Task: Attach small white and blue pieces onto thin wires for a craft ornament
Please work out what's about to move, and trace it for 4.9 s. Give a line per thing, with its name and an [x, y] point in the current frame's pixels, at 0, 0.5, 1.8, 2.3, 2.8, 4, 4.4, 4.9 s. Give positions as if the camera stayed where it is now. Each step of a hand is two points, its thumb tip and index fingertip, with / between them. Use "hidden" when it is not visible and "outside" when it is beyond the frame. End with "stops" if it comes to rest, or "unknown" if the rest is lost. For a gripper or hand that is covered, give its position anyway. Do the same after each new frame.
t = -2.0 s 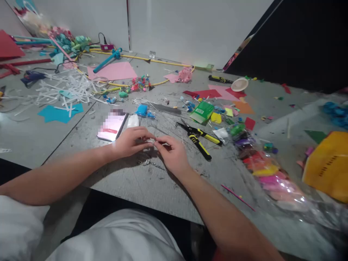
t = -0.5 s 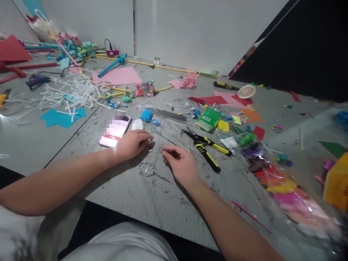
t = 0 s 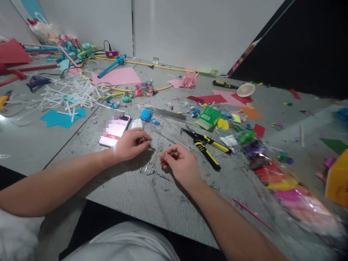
left hand: [149, 141]/[150, 143] [149, 145]/[150, 148] [151, 149]/[151, 152] [150, 151]/[152, 154] [150, 151]/[151, 155] [152, 154]/[152, 158] [152, 155]/[153, 159] [153, 157]/[153, 161]
right hand: [161, 153]/[166, 155] [160, 155]/[158, 154] [160, 157]/[161, 164] [162, 156]/[157, 157] [162, 157]/[156, 158] [158, 161]/[157, 162] stops

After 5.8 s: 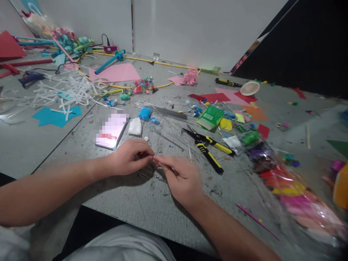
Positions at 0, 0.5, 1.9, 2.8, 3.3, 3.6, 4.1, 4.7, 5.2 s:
tiny flattened white clay piece: hidden hidden [152, 169] [150, 175] [149, 178] [151, 173] [151, 168] hidden hidden
left hand: [152, 157]/[151, 161] [152, 156]/[151, 161] [157, 172]/[151, 171] [153, 175]/[148, 172] [153, 187]/[146, 182] [159, 182]/[146, 177] [155, 169]/[147, 170] [135, 128]/[135, 125] [125, 121]/[119, 112]
right hand: [160, 162]/[155, 159] [164, 161]/[156, 156] [156, 173]/[149, 166] [154, 173]/[150, 170] [149, 180]/[151, 168] [152, 175]/[152, 164] [155, 171]/[152, 167] [157, 163]/[155, 161] [157, 164]/[155, 162]

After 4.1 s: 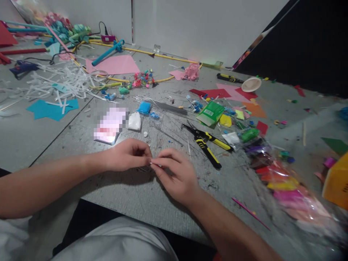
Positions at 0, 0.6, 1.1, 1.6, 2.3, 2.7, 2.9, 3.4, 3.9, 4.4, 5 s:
tiny flattened white clay piece: [151, 163] hidden hidden hidden hidden hidden hidden hidden hidden [157, 153] [156, 158]
left hand: [154, 164]/[146, 165] [135, 123]/[134, 120] [124, 115]/[117, 106] [123, 112]/[116, 100] [148, 149]/[145, 145] [145, 149]/[144, 149] [147, 149]/[145, 148] [145, 147]/[145, 149] [146, 146]/[147, 148] [144, 147]/[148, 149] [157, 160]/[150, 149]
right hand: [154, 166]/[151, 162] [156, 158]/[154, 156] [156, 159]/[154, 157] [156, 159]/[154, 158] [158, 156]/[154, 154] [157, 156]/[154, 155] [157, 155]/[155, 153] [160, 154]/[157, 153] [160, 153]/[158, 153] [159, 153]/[158, 151] [161, 158]/[160, 153]

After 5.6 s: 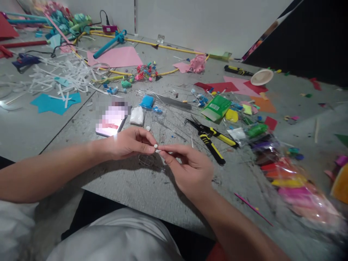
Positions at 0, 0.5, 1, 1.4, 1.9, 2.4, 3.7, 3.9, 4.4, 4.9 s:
small white clay lump: [148, 128] [148, 128] [148, 128] [148, 128] [148, 128] [148, 128] [148, 128] [148, 128] [149, 129] [159, 135]
small round white clay ornament piece: [156, 146] [156, 149] [156, 149] [156, 148] [157, 150] [158, 150] [155, 158] [153, 152] [149, 141] [149, 141]
tiny flattened white clay piece: [158, 151] [157, 151] [157, 151] [157, 149] [157, 150] [158, 150] [155, 158] hidden hidden hidden
left hand: [160, 157]/[153, 148] [159, 159]/[151, 150] [159, 159]/[150, 151] [160, 160]/[152, 150] [162, 161]/[154, 152] [164, 159]/[157, 153] [158, 166]/[157, 161] [151, 147]/[153, 152] [141, 125]/[151, 124] [155, 134]/[156, 133]
right hand: [162, 153]/[162, 148] [162, 152]/[160, 148] [161, 154]/[161, 148] [161, 153]/[162, 149] [161, 154]/[161, 150] [161, 155]/[162, 151] [154, 163]/[161, 158] [160, 149]/[167, 148] [163, 141]/[164, 144] [165, 138]/[162, 137]

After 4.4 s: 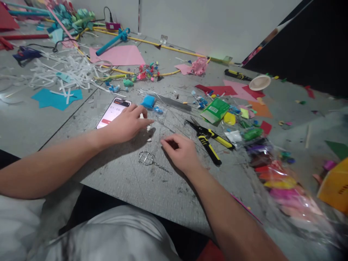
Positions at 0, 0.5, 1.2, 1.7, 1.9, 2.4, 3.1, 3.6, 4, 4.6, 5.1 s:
small white clay lump: [149, 128] [160, 134] [162, 142] [159, 139] [157, 140] hidden hidden [155, 127] stops
tiny thin white clay strip: hidden hidden hidden hidden hidden hidden [161, 141] [160, 144] [159, 148] [156, 154] [153, 159]
left hand: [141, 124]/[151, 123] [156, 133]/[157, 132] [158, 143]/[164, 142] [157, 140]/[160, 139] [159, 142]/[159, 141] [149, 128]/[153, 128] [151, 130]/[156, 131] [166, 155]/[156, 155] [165, 165]/[154, 161] [157, 162]/[153, 159] [150, 164]/[145, 161]
right hand: [163, 140]/[164, 143] [165, 137]/[162, 136] [163, 143]/[164, 147] [164, 139]/[161, 141] [160, 141]/[160, 142] [163, 139]/[164, 139] [163, 142]/[161, 144] [161, 152]/[159, 156] [156, 157]/[156, 154] [159, 157]/[155, 154] [155, 159]/[154, 156]

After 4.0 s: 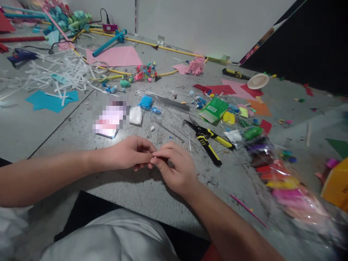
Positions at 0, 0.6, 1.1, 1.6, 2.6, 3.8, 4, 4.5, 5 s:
tiny thin white clay strip: [156, 150] [154, 156] [151, 161] [159, 155] [166, 140] [161, 155] [160, 156] [159, 158] [158, 159]
left hand: [163, 167]/[152, 164] [155, 164]/[151, 161] [148, 166]/[143, 163] [148, 149]/[147, 153] [146, 143]/[146, 145] [158, 153]/[154, 148] [157, 154]/[154, 149] [157, 162]/[155, 152] [159, 170]/[151, 158]
right hand: [153, 159]/[153, 156] [157, 159]/[153, 156] [152, 162]/[151, 158] [160, 156]/[156, 156] [167, 140]/[161, 145] [162, 157]/[157, 157] [163, 158]/[157, 158] [161, 160]/[156, 158] [160, 162]/[156, 163]

